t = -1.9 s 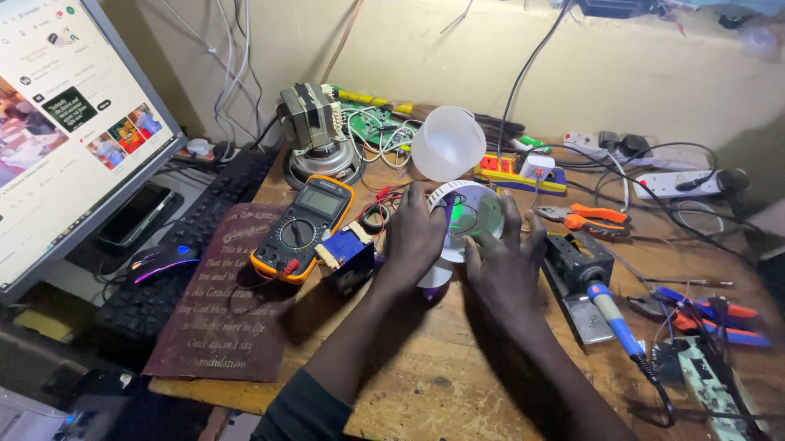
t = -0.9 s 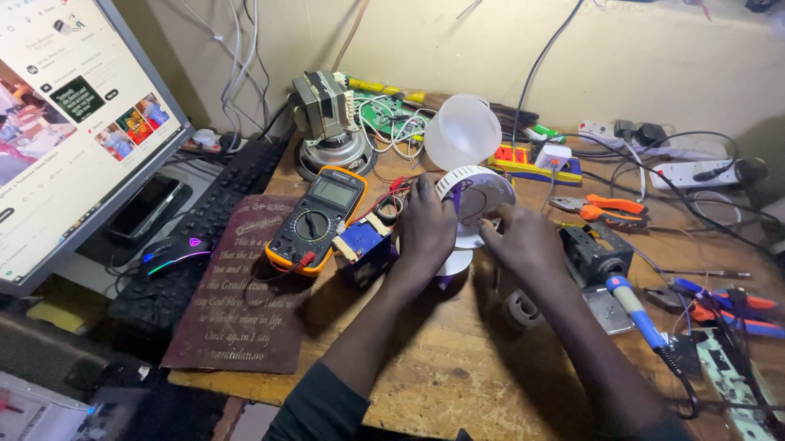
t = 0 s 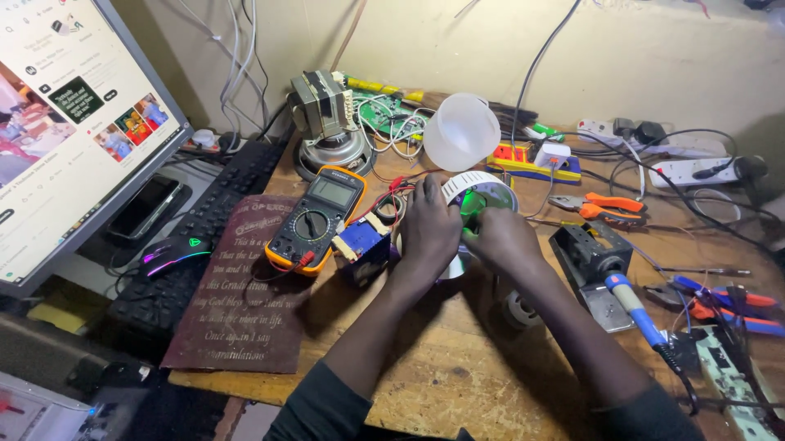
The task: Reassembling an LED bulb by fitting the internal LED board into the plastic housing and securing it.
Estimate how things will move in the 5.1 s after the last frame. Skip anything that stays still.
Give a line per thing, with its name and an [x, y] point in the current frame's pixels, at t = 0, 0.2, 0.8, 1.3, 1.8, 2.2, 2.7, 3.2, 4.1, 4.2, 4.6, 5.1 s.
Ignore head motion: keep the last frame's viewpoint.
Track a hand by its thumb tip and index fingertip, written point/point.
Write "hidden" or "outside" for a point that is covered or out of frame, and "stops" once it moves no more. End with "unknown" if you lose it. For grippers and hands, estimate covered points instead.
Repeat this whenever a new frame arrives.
left hand: [448, 210]/[445, 186] [448, 209]/[445, 186] [442, 202]/[438, 181] [441, 202]/[435, 181] [441, 202]/[432, 181] [440, 200]/[434, 184] [437, 200]/[434, 184] [440, 202]/[435, 184] [460, 191]/[474, 176] [464, 191]/[476, 174] [453, 181]/[453, 153] [454, 182]/[451, 154]
right hand: [463, 236]/[474, 235] [461, 238]/[474, 234] [487, 222]/[491, 216] [469, 231]/[467, 234] [462, 218]/[464, 209] [471, 227]/[463, 216] [461, 231]/[462, 222] [462, 229]/[462, 226] [524, 187]/[506, 193] [520, 192]/[508, 201] [516, 198]/[512, 192] [528, 199]/[527, 191]

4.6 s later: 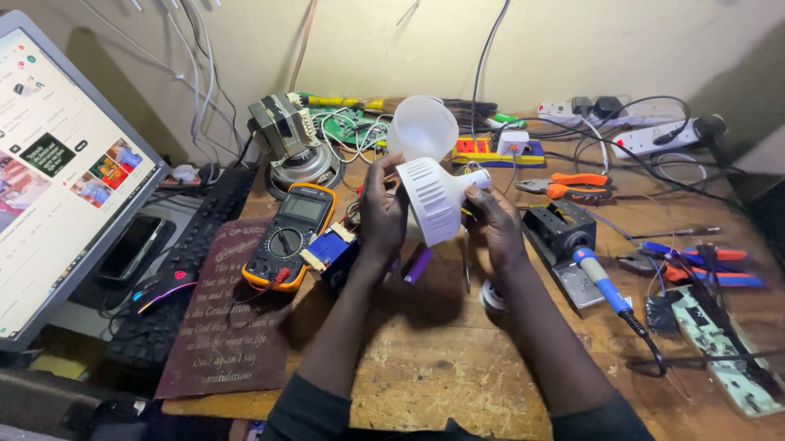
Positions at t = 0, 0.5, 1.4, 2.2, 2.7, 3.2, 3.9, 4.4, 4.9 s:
white plastic bulb housing: [439, 198] [446, 194] [447, 191] [480, 189] [486, 179] [477, 184] [467, 188] [459, 188] [457, 189]
round white LED board: [413, 227] [413, 227] hidden [423, 214] [429, 207] [417, 211] [399, 195] [402, 192] [432, 196]
left hand: [405, 182]/[401, 155] [400, 183]/[396, 156] [421, 200]/[409, 155] [397, 184]/[393, 158] [397, 183]/[409, 178] [381, 177]/[411, 164] [381, 180]/[405, 164] [392, 183]/[402, 155] [465, 227]/[414, 158]
right hand: [467, 189]/[464, 184] [478, 188]/[477, 181] [495, 186]/[484, 189] [493, 184]/[479, 178] [498, 183]/[483, 180] [498, 182]/[484, 182] [505, 191]/[487, 188] [498, 187]/[483, 188] [481, 190]/[468, 196]

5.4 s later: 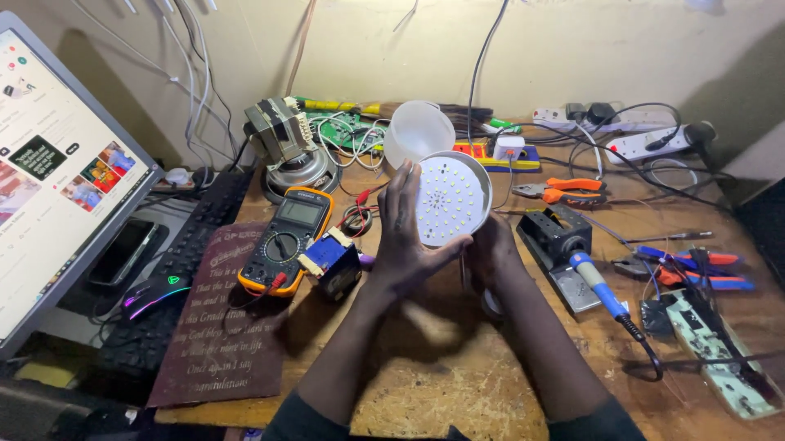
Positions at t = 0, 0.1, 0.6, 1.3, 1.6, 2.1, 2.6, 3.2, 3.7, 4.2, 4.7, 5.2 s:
white plastic bulb housing: [459, 194] [451, 195] [444, 196] [451, 198] [454, 198] [467, 204] [446, 196] stops
round white LED board: [448, 201] [441, 199] [441, 200] [448, 204] [448, 203] [464, 208] [441, 197] [429, 190] [429, 194] [428, 194] [432, 196] [439, 200]
left hand: [474, 243]/[417, 163] [466, 234]/[411, 163] [463, 237]/[414, 168] [476, 251]/[409, 169] [478, 259]/[405, 164] [493, 259]/[423, 170] [471, 249]/[388, 166] [458, 236]/[388, 160] [459, 237]/[395, 164] [457, 233]/[396, 166] [459, 239]/[400, 165] [462, 245]/[404, 162]
right hand: [469, 203]/[462, 205] [468, 205]/[461, 209] [462, 197]/[477, 175] [478, 196]/[464, 197] [476, 201]/[456, 200] [486, 196]/[460, 200] [467, 193]/[447, 198] [462, 200]/[447, 205] [463, 204]/[449, 211] [464, 207]/[454, 214] [461, 209]/[456, 219] [488, 192]/[478, 186]

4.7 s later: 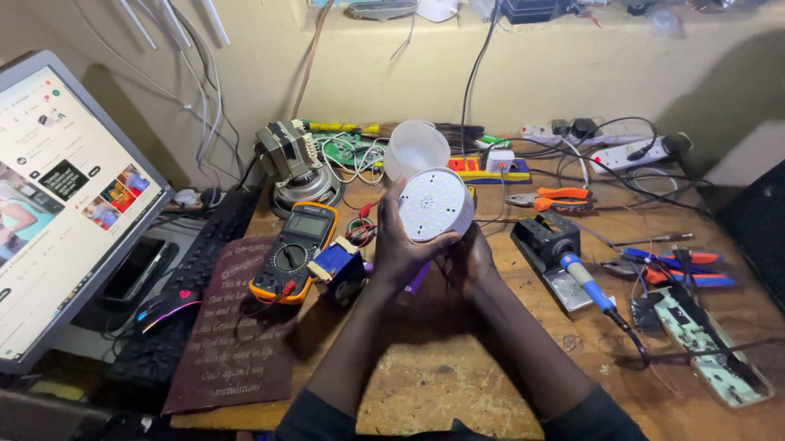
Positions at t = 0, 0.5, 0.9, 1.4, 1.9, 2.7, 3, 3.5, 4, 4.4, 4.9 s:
round white LED board: [430, 205] [436, 208] [442, 202] [438, 215] [429, 219] [419, 218] [422, 217] [427, 213] [432, 212] stops
left hand: [457, 242]/[400, 178] [460, 248]/[404, 174] [451, 236]/[408, 179] [448, 228]/[408, 183] [448, 228]/[399, 191] [410, 212]/[389, 200] [405, 215]/[390, 201] [401, 215]/[393, 201] [392, 217]/[386, 202] stops
right hand: [457, 217]/[453, 226] [481, 200]/[472, 195] [461, 207]/[470, 194] [461, 219]/[467, 210] [451, 223]/[461, 221] [429, 231]/[452, 195] [433, 230]/[455, 196] [442, 221]/[462, 196] [450, 212]/[464, 195] [451, 211]/[464, 196] [457, 211]/[470, 197]

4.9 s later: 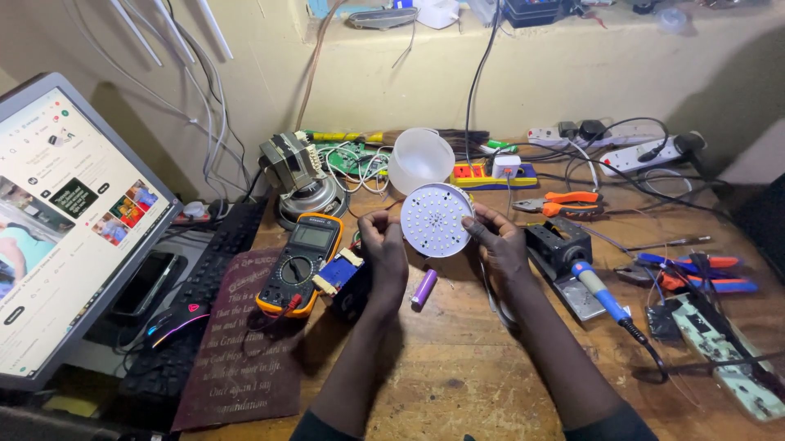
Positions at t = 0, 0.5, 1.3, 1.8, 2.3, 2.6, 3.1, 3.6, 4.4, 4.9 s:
white plastic bulb housing: [438, 219] [440, 219] [444, 227] [444, 223] [441, 212] [448, 207] [453, 210] [455, 213] [452, 222] [454, 221]
round white LED board: [435, 220] [438, 220] [440, 224] [443, 221] [441, 209] [450, 211] [456, 212] [460, 211] [455, 218] [455, 218]
left hand: [396, 224]/[386, 216] [399, 227]/[387, 217] [407, 227]/[406, 216] [416, 235]/[415, 226] [411, 234]/[408, 226] [422, 234]/[417, 227] [416, 203]/[404, 184] [412, 207]/[417, 195] [415, 197]/[424, 188] [414, 195]/[424, 186]
right hand: [459, 221]/[472, 205] [462, 218]/[472, 205] [470, 212]/[476, 203] [467, 220]/[479, 205] [458, 226]/[476, 220] [458, 234]/[483, 216] [478, 228]/[496, 204] [485, 225]/[501, 204] [490, 217]/[493, 194] [488, 216]/[494, 200]

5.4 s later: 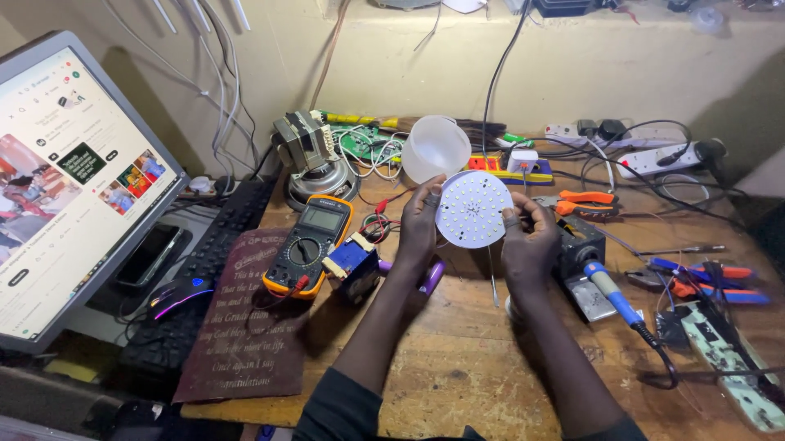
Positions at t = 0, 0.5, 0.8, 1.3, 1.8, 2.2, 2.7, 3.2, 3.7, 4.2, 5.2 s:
left hand: [435, 184]/[442, 175] [443, 201]/[448, 179] [442, 218]/[445, 174] [440, 218]/[447, 181] [441, 216]/[447, 178] [438, 218]/[446, 178] [440, 216]/[446, 177] [440, 215]/[446, 177] [447, 211]/[446, 179] [438, 208]/[437, 176] [435, 206]/[440, 171]
right hand: [505, 210]/[514, 196] [508, 209]/[515, 197] [509, 207]/[516, 195] [504, 207]/[513, 195] [505, 207]/[517, 195] [507, 209]/[512, 200] [506, 209]/[512, 198] [507, 209]/[511, 198] [505, 210]/[513, 200] [489, 221]/[498, 199] [494, 223]/[505, 203]

